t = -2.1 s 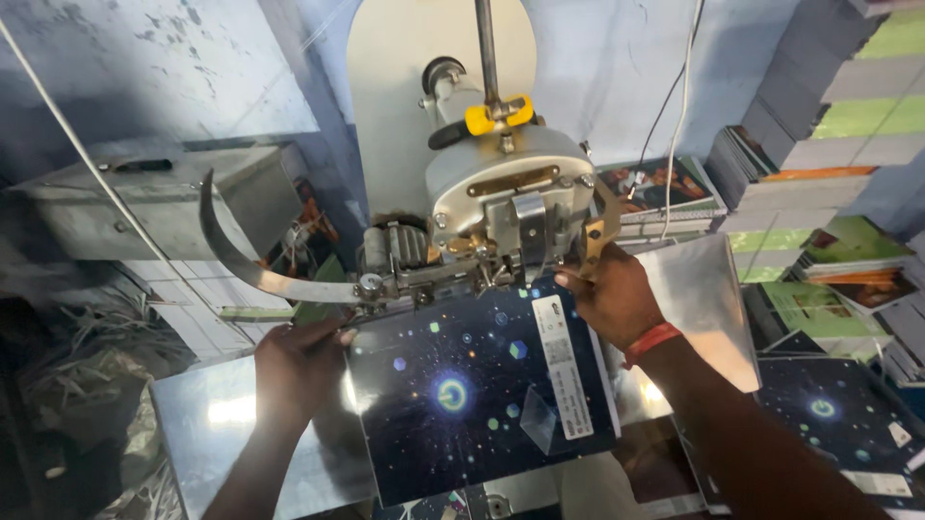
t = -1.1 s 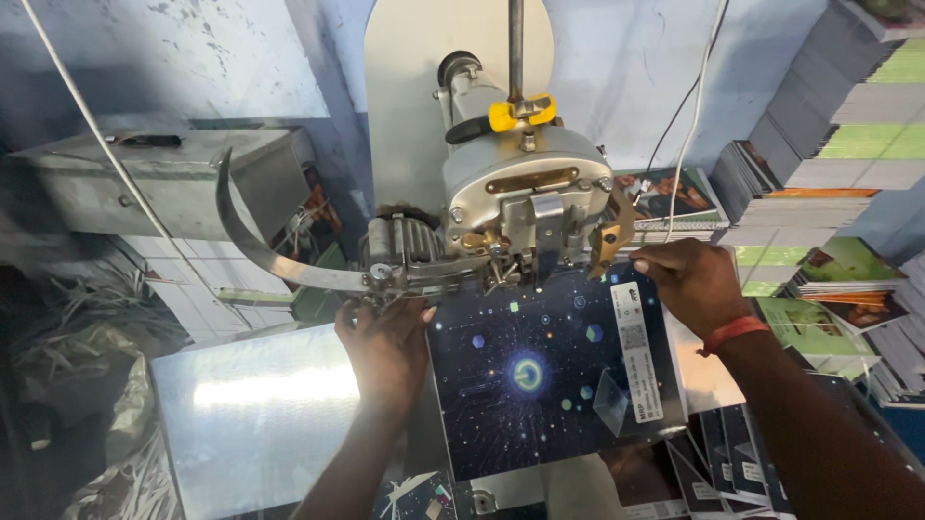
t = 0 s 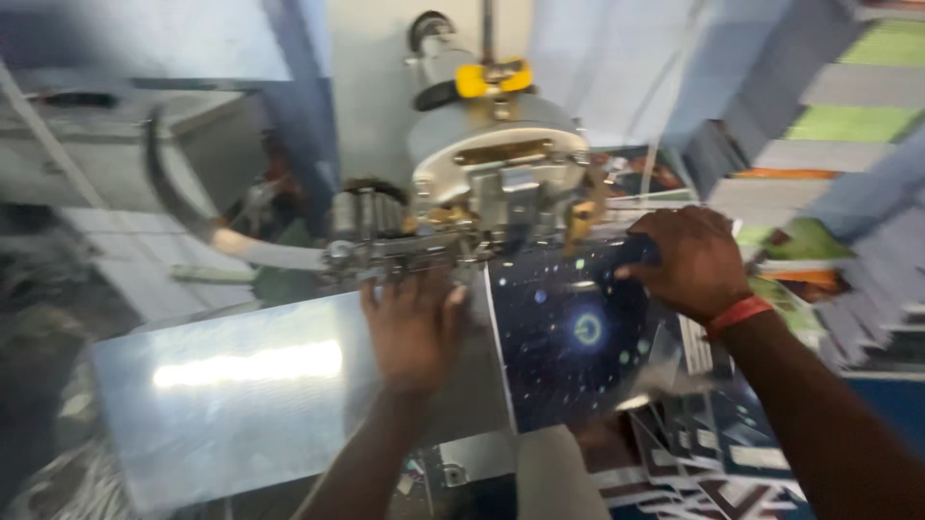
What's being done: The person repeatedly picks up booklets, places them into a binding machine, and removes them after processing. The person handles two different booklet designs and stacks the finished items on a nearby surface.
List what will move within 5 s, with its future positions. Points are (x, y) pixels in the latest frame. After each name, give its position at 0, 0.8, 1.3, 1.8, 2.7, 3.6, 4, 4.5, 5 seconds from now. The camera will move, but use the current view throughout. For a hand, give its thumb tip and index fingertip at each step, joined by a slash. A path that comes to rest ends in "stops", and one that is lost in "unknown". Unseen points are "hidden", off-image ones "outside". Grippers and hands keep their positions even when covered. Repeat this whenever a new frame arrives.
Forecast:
blue space-themed booklet: (607, 329) (773, 402) (798, 412) hidden hidden hidden hidden hidden hidden
left hand: (455, 292)/(441, 263) (457, 293)/(442, 272) (453, 323)/(441, 280) (327, 443)/(319, 398) outside outside outside outside/(82, 477) outside
right hand: (622, 270)/(639, 233) (807, 413)/(820, 406) (669, 365)/(672, 360) (434, 376)/(426, 362) (405, 383)/(385, 354) (280, 407)/(274, 317) (286, 392)/(303, 354) (329, 413)/(334, 352) (359, 422)/(355, 361)

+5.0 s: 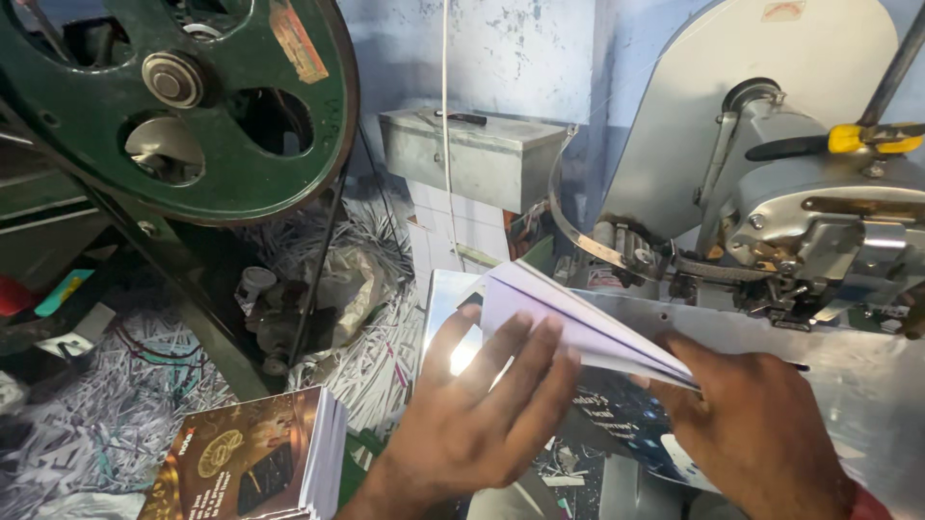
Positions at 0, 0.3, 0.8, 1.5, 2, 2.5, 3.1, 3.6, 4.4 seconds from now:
blue space-themed booklet: (607, 368) (597, 390) (494, 386) (430, 314) (564, 360) (561, 351) (534, 352) (546, 350) (623, 367)
left hand: (556, 385)/(566, 349) (503, 389)/(516, 344) (341, 393)/(338, 359) (321, 306)/(323, 303) (458, 271)/(454, 272) (476, 277)/(465, 270) (464, 294)/(468, 273) (476, 299)/(473, 275) (512, 294)/(514, 282)
right hand: (657, 390)/(660, 342) (647, 397)/(649, 369) (603, 395)/(585, 322) (517, 363)/(509, 344) (673, 327)/(673, 321) (711, 340)/(727, 321) (567, 335)/(575, 276) (574, 332)/(580, 279) (627, 342)/(635, 292)

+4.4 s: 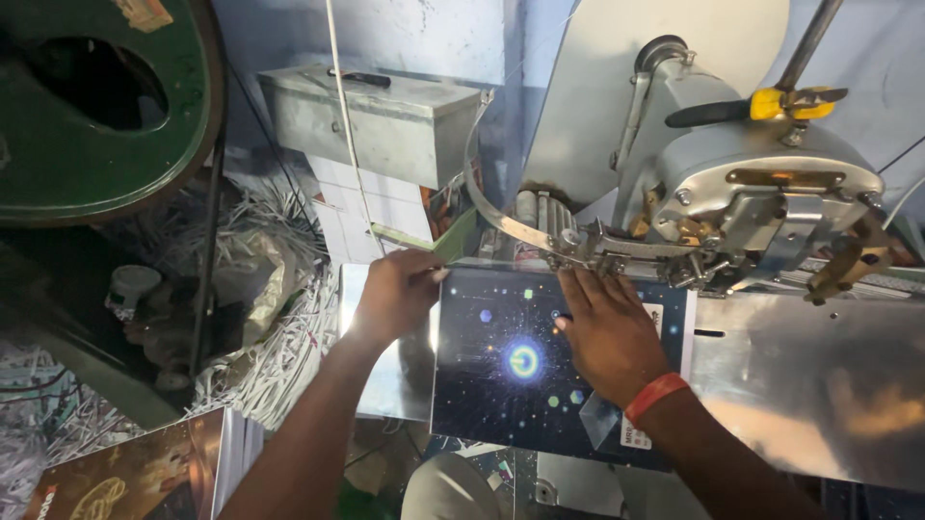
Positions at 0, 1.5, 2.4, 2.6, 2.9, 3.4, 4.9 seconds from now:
blue space-themed booklet: (556, 367) (582, 380) (670, 387) (668, 384) (712, 391) (747, 400) outside
left hand: (438, 278)/(439, 265) (497, 276)/(502, 263) (580, 289)/(579, 275) (583, 287)/(580, 272) (620, 295)/(618, 281) (660, 301)/(654, 282) (640, 306)/(629, 283)
right hand: (560, 321)/(566, 268) (754, 291)/(750, 276) (856, 297)/(853, 280) (854, 298)/(851, 283) (895, 301)/(886, 295) outside outside

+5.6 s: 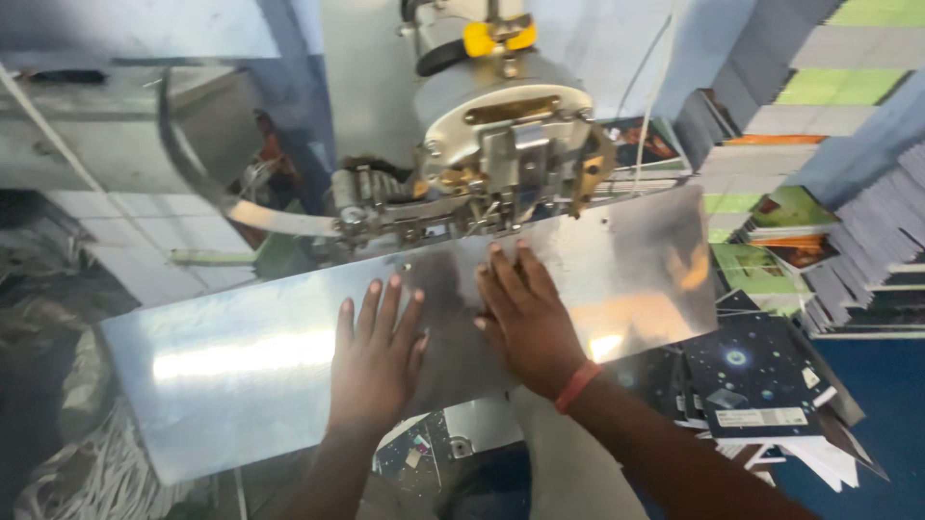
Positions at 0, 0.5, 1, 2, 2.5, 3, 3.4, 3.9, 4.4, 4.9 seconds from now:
brown booklet with gold brain design: hidden outside outside outside outside (177, 427) (362, 374) (327, 416) (206, 500) outside
left hand: (424, 340)/(415, 292) (130, 483)/(86, 442) outside outside outside (183, 480)/(117, 439) (315, 438)/(301, 379) outside/(176, 462) outside outside
right hand: (480, 323)/(480, 271) (319, 399)/(301, 364) (249, 452)/(225, 421) (275, 428)/(245, 398) (229, 430)/(208, 377) (333, 364)/(318, 319) (470, 336)/(479, 299) (467, 354)/(470, 317) (391, 381)/(365, 329) (270, 467)/(265, 423)

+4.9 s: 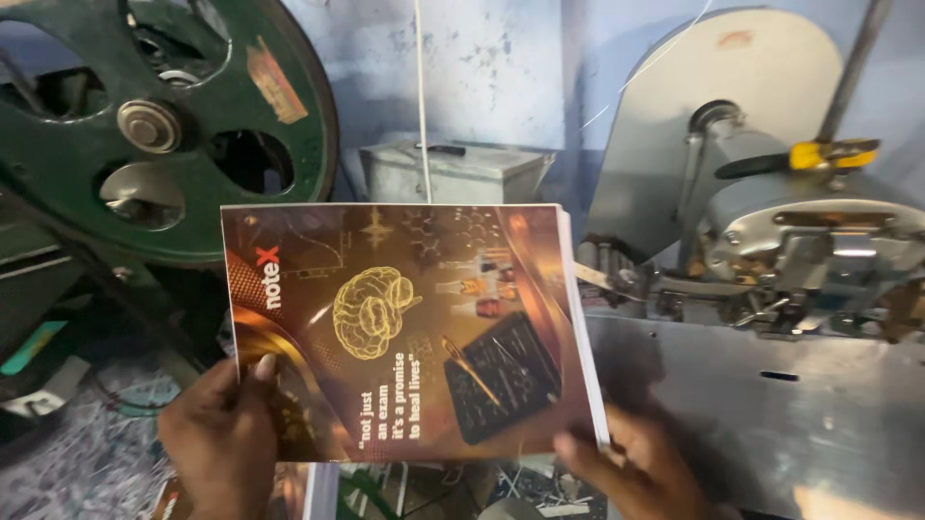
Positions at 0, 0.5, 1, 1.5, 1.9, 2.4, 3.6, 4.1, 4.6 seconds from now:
brown booklet with gold brain design: (412, 332) (442, 391) (590, 397) (664, 407) (679, 412) (665, 410) (769, 422) (797, 423) (869, 441)
left hand: (265, 370)/(267, 373) (327, 355)/(337, 362) (484, 316)/(477, 311) (552, 301)/(545, 297) (548, 307)/(556, 298) (545, 309)/(547, 301) (636, 327)/(628, 315) (656, 335)/(654, 313) (724, 361)/(714, 320)
right hand: (575, 443)/(556, 412) (542, 374)/(529, 379) (706, 343)/(696, 343) (794, 342)/(820, 338) (807, 349)/(822, 337) (807, 342)/(812, 339) (924, 342)/(919, 332) outside outside

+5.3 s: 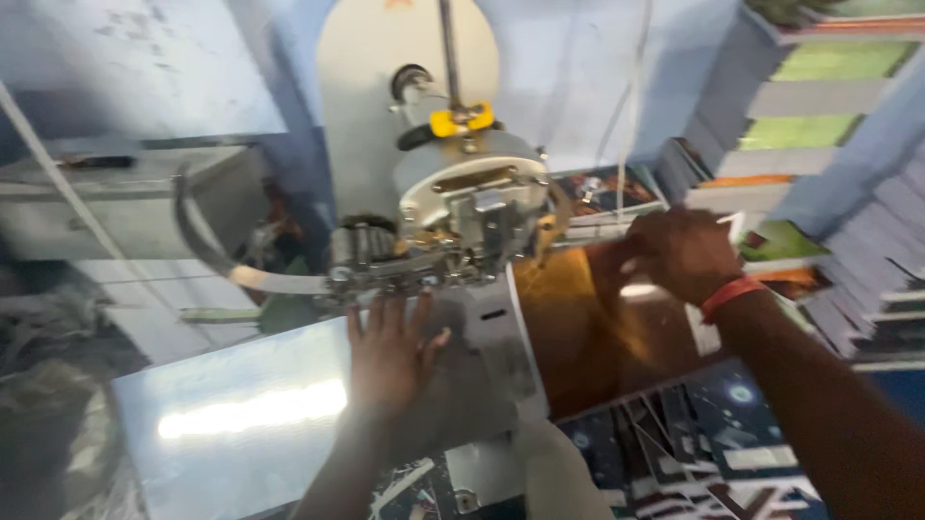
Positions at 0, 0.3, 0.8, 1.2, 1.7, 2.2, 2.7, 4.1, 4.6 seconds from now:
brown booklet with gold brain design: (622, 321) (781, 239) (729, 377) (729, 377) (729, 377) hidden hidden hidden hidden
brown booklet with gold brain design: outside outside outside outside outside outside outside (237, 448) (250, 478)
left hand: (442, 337)/(424, 290) (444, 339)/(426, 291) (444, 333)/(426, 289) (433, 343)/(418, 296) (273, 444)/(262, 394) outside outside outside outside
right hand: (633, 262)/(639, 242) (844, 239)/(876, 242) (800, 282)/(819, 262) (687, 275)/(688, 257) (496, 299)/(483, 284) (388, 405)/(380, 390) (378, 392)/(377, 380) (292, 419)/(303, 363) (375, 418)/(380, 365)

